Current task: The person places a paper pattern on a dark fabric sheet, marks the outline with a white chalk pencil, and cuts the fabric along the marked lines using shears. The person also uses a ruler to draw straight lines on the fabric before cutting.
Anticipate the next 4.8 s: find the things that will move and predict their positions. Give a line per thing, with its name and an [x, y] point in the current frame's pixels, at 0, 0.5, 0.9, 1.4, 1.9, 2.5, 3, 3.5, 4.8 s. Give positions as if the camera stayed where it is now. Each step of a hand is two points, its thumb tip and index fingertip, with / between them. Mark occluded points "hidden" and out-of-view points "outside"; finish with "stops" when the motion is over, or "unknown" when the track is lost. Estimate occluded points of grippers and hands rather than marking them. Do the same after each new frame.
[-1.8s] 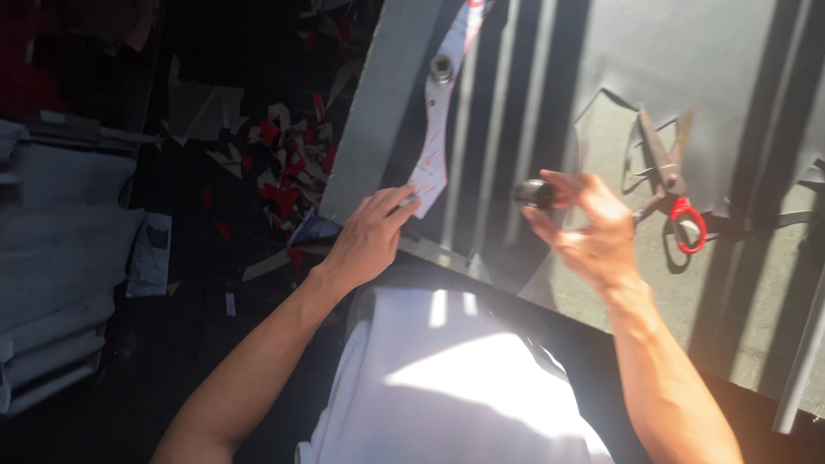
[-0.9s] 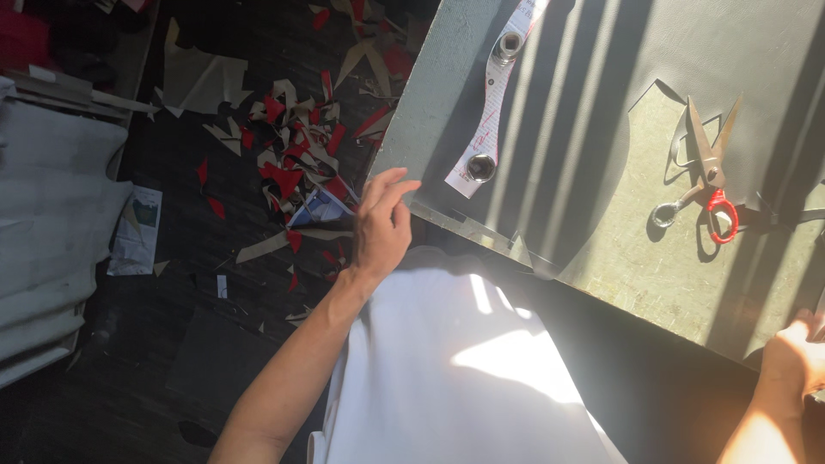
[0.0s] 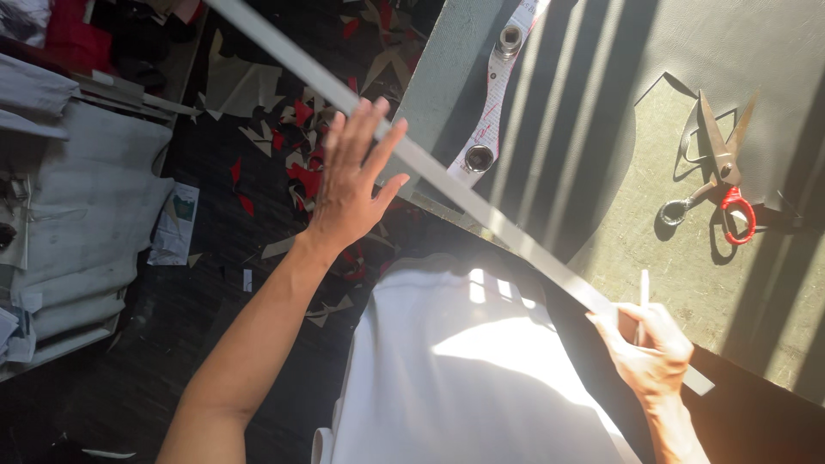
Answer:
long metal ruler: [445, 183] [434, 183] [426, 177] [427, 175] [427, 170] [424, 165] [402, 173] [407, 182] [418, 180]
white chalk pencil: [643, 303] [626, 296] [627, 298] [625, 298] [627, 295] [630, 293] [554, 239] [425, 207] [486, 208]
left hand: [404, 178]/[398, 127] [408, 172]/[416, 151] [393, 164]/[422, 155] [398, 168]/[421, 156] [401, 167]/[423, 152] [409, 164]/[422, 149] [419, 177]/[409, 156] [418, 175]/[404, 133] [421, 167]/[406, 140]
right hand: [599, 317]/[623, 309] [585, 311]/[604, 295] [591, 310]/[605, 294] [588, 314]/[602, 298] [587, 312]/[602, 298] [589, 310]/[604, 297] [555, 280]/[551, 236] [442, 236]/[424, 203] [484, 240]/[478, 218]

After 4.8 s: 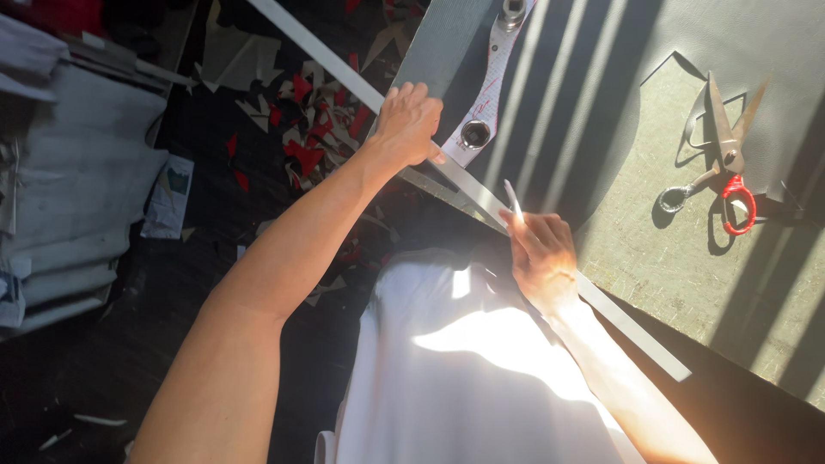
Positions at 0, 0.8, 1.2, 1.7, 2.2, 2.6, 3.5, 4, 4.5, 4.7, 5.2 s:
long metal ruler: [451, 170] [459, 179] [452, 167] [443, 173] [446, 282] [553, 223] [506, 123] [503, 124] [504, 121] [504, 128] [507, 130]
white chalk pencil: [514, 202] [459, 199] [433, 171] [535, 213] [508, 287] [472, 346] [395, 285] [388, 287] [385, 286] [404, 297] [447, 258]
left hand: [445, 162]/[432, 134] [444, 168]/[432, 125] [443, 162]/[433, 121] [436, 164]/[426, 135] [428, 157]/[442, 139] [486, 157]/[517, 153] [485, 164]/[544, 133] [483, 169]/[540, 141] stops
right hand: [511, 234]/[507, 211] [467, 230]/[460, 194] [451, 206]/[441, 172] [504, 246]/[518, 224] [482, 316]/[496, 300] [452, 330]/[449, 338] [391, 280]/[384, 284] [386, 283]/[379, 287] [382, 280]/[375, 285] [398, 294]/[400, 290] [418, 256]/[448, 253]

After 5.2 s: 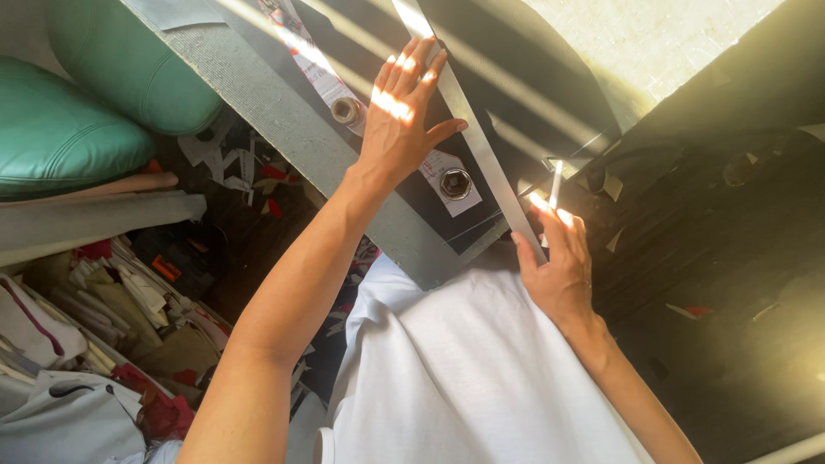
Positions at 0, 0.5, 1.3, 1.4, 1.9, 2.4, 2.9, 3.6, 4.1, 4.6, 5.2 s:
large metal socket weight: [455, 183] [455, 183] [455, 183] [455, 183] [455, 183] [455, 183] [442, 135] [439, 160] stops
long metal ruler: [441, 71] [432, 66] [407, 69] [406, 71] [401, 64] [419, 52] outside [361, 31] stops
white chalk pencil: [554, 193] [537, 191] [473, 195] [470, 192] [474, 193] [554, 238] [501, 165] [392, 16] stops
red-handled shears: outside outside outside outside outside outside outside outside outside [507, 234] [485, 232]
left hand: [463, 127]/[443, 56] [462, 125]/[439, 51] [457, 127]/[428, 57] [456, 127]/[427, 57] [446, 109]/[427, 58] [441, 103]/[417, 47] [455, 156]/[433, 110] [454, 174]/[434, 138] [459, 178]/[436, 142] [455, 182]/[439, 144] [454, 185]/[436, 139]
right hand: [520, 237]/[532, 205] [509, 232]/[522, 195] [511, 222]/[496, 188] [507, 219]/[492, 187] [515, 220]/[499, 188] [553, 252]/[562, 223] outside outside outside [566, 300]/[567, 262] [520, 319]/[530, 287]

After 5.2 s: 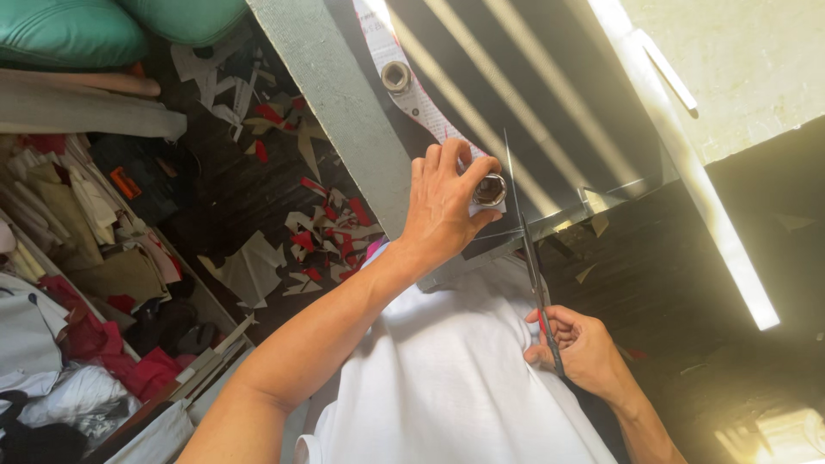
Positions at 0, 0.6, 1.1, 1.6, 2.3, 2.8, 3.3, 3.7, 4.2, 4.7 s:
large metal socket weight: [489, 189] [485, 185] [481, 187] [478, 199] [477, 201] [477, 201] [490, 197] [507, 172] [523, 116] [523, 116]
red-handled shears: [535, 273] [527, 266] [524, 263] [524, 250] [519, 241] [517, 229] [536, 225] [598, 209] [637, 157] [626, 161]
left hand: [494, 216]/[499, 169] [494, 215]/[496, 167] [492, 215]/[492, 169] [491, 214]/[482, 177] [494, 218]/[484, 180] [493, 218]/[483, 181] [504, 216]/[494, 163] [520, 192]/[501, 144] [546, 181]/[526, 183] [541, 179]/[519, 182]
right hand: [523, 355]/[527, 322] [510, 347]/[523, 317] [510, 343]/[523, 322] [506, 328]/[519, 308] [503, 315]/[516, 296] [500, 299]/[514, 280] [544, 297]/[549, 280] [660, 276]/[656, 252] [756, 200]/[743, 171] [768, 190]/[753, 160]

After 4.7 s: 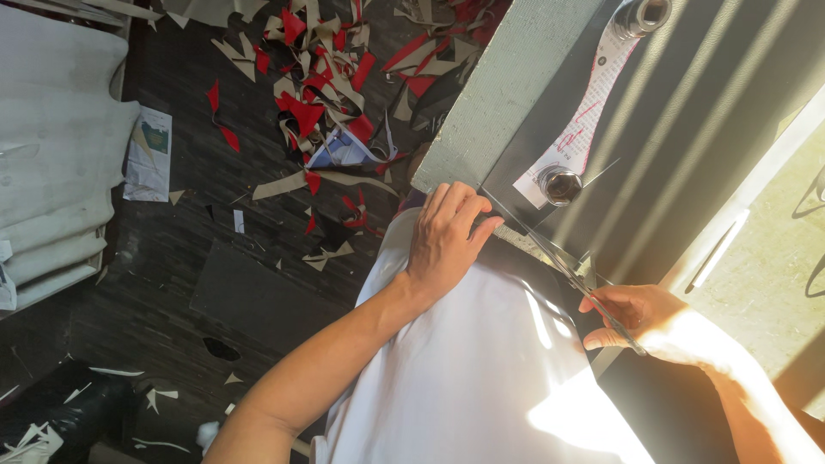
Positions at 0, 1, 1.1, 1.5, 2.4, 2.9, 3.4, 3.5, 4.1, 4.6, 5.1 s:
large metal socket weight: [559, 184] [559, 184] [559, 184] [559, 184] [559, 184] [559, 184] [546, 194] [548, 201] [543, 218] [538, 222] [537, 225]
red-handled shears: [571, 275] [554, 255] [556, 259] [547, 249] [528, 236] [595, 258] [578, 262] [580, 262] [577, 274] [576, 275] [570, 268]
left hand: [498, 223]/[485, 210] [495, 222]/[481, 212] [493, 222]/[481, 211] [492, 221]/[480, 209] [490, 221]/[476, 209] [526, 216]/[515, 183] [532, 213]/[560, 176] [532, 214]/[559, 180] [515, 219]/[556, 197] stops
right hand: [583, 339]/[588, 315] [580, 305]/[574, 295] [580, 312]/[583, 301] [561, 313]/[568, 292] [541, 288]/[548, 280] [572, 317]/[574, 295] [557, 317]/[560, 303] [555, 315]/[561, 299] [548, 325]/[558, 310] [546, 322]/[558, 311] [538, 312]/[549, 301]

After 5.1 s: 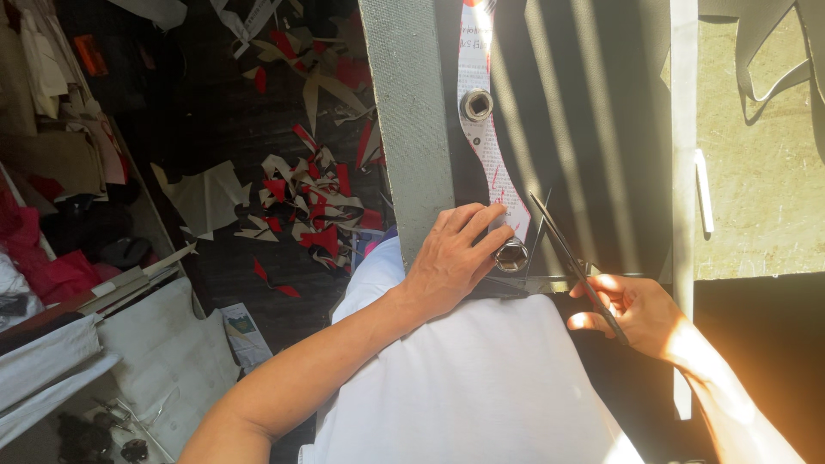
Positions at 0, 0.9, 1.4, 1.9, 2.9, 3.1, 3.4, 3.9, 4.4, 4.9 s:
small metal socket weight: [477, 106] [477, 106] [477, 106] [477, 106] [477, 106] [477, 106] [490, 118] [488, 135] stops
red-handled shears: [576, 264] [550, 249] [544, 247] [538, 246] [527, 226] [526, 222] [525, 222] [524, 220] [520, 210] [514, 197]
left hand: [491, 260]/[510, 231] [488, 264]/[508, 235] [490, 272]/[503, 239] [487, 277]/[501, 245] [473, 269]/[499, 251] [471, 205]/[481, 183] [486, 163]/[505, 91] [489, 166]/[495, 122] stops
right hand: [569, 323]/[577, 303] [552, 303]/[553, 287] [533, 301]/[540, 290] [520, 304]/[533, 288] [508, 290]/[527, 280] [507, 286]/[525, 278] [506, 285]/[525, 276] [504, 282]/[522, 274] [495, 269]/[508, 262] [486, 252]/[499, 246]

